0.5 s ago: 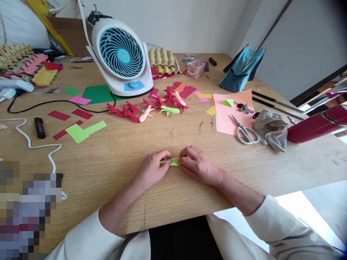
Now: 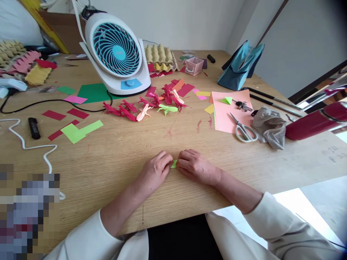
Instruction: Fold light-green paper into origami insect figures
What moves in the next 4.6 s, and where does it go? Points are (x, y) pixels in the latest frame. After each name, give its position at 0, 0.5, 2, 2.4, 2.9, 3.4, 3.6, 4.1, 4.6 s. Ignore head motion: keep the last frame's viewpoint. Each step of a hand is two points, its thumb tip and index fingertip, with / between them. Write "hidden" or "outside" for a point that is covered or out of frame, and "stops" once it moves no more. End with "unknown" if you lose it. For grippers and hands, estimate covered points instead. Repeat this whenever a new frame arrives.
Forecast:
right hand: (177, 166)/(180, 169) (179, 164)/(180, 169) (182, 164)/(182, 167) (181, 164)/(183, 167) (183, 162)/(184, 165) (179, 164)/(182, 164) (178, 164)/(181, 163) (184, 161)/(181, 163) (180, 164)/(181, 160)

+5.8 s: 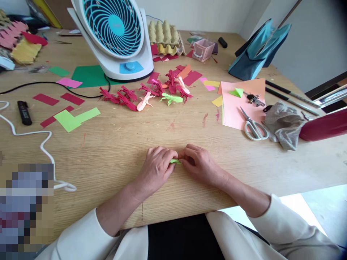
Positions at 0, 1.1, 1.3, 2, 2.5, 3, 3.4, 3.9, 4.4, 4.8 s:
light-green folded origami paper: (175, 161) (178, 154) (179, 153) (176, 155) (176, 160) (173, 161) stops
left hand: (173, 163)/(176, 161) (176, 157)/(172, 161) (178, 157)/(174, 160) (171, 154)/(172, 153) (170, 159)/(174, 161) (166, 164)/(170, 166) (167, 164)/(169, 168) (166, 163)/(167, 168) (163, 164)/(166, 167) (161, 165)/(164, 168)
right hand: (182, 160)/(181, 160) (179, 159)/(181, 161) (179, 156)/(183, 160) (186, 157)/(186, 154) (180, 163)/(180, 166) (178, 163)/(179, 167) (177, 162)/(178, 166) (179, 162)/(178, 165) stops

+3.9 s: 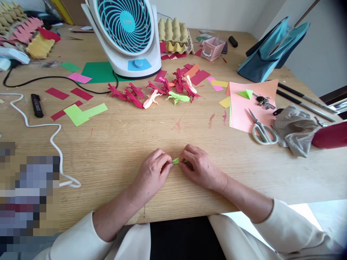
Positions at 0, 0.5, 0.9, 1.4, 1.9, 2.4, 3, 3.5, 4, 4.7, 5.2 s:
light-green folded origami paper: (176, 160) (176, 160) (175, 161) (175, 160) (177, 161) (178, 160) (180, 161) (178, 160) (179, 161) (182, 159) (184, 162)
left hand: (170, 162)/(171, 167) (167, 163)/(170, 166) (165, 164)/(168, 166) (165, 163)/(171, 164) (167, 174)/(176, 163) (164, 176)/(176, 163) (168, 176)/(178, 164) (167, 177)/(177, 166) (168, 177)/(178, 162) (172, 179)/(177, 161) (172, 182)/(177, 162)
right hand: (183, 162)/(182, 165) (183, 162)/(183, 164) (181, 161)/(183, 163) (181, 161)/(179, 161) (185, 161)/(182, 163) (186, 162)/(184, 163) (190, 162)/(184, 162) (191, 162)/(185, 162) (190, 161)/(184, 162) (186, 163)/(182, 159) (187, 163)/(187, 163)

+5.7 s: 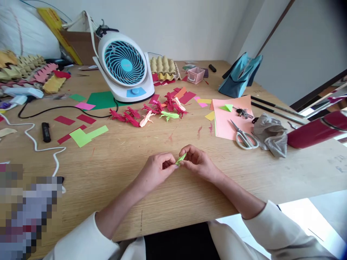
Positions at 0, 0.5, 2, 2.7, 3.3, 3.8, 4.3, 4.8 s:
light-green folded origami paper: (181, 160) (172, 161) (163, 159) (168, 155) (169, 154) (166, 155) (166, 156) (159, 150)
left hand: (177, 165)/(173, 170) (176, 164)/(171, 164) (162, 151)/(156, 163) (164, 150)/(164, 156) (168, 156)/(164, 159) (167, 153)/(164, 157) (169, 156)/(165, 159) (162, 149)/(158, 153)
right hand: (180, 164)/(181, 158) (173, 165)/(177, 165) (161, 164)/(170, 168) (164, 158)/(171, 162) (167, 155)/(174, 161) (165, 158)/(170, 161) (167, 157)/(171, 160) (234, 135)/(237, 133)

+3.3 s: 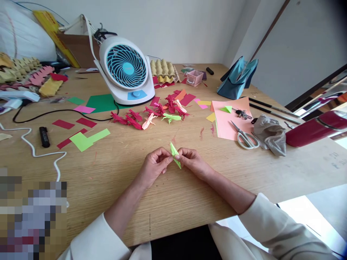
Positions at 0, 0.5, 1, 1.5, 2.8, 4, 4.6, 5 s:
light-green folded origami paper: (175, 155) (172, 157) (172, 157) (164, 152) (150, 145) (147, 146) stops
white-handled scissors: (245, 136) (245, 136) (245, 136) (244, 135) (190, 152) (177, 171) stops
left hand: (175, 157)/(170, 160) (174, 155)/(170, 158) (175, 157)/(170, 160) (168, 151)/(163, 154) (153, 142)/(149, 146) stops
right hand: (175, 156)/(180, 163) (172, 159)/(176, 163) (173, 158)/(176, 161) (236, 136)/(238, 133) (185, 159)/(189, 160) (174, 179)/(184, 183) stops

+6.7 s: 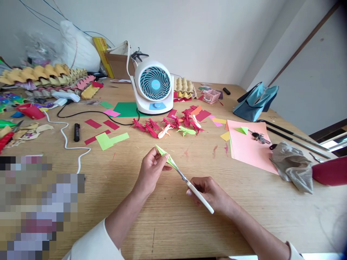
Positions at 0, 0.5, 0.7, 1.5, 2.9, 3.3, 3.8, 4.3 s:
white-handled scissors: (189, 184) (189, 184) (189, 184) (189, 184) (189, 183) (190, 182) (191, 181) (205, 165)
right hand: (184, 193)/(197, 198) (186, 193)/(197, 198) (186, 194)/(198, 198) (185, 193)/(198, 197) (185, 191)/(200, 195) (187, 190)/(199, 194) (188, 190)/(201, 194) (202, 171)/(210, 177)

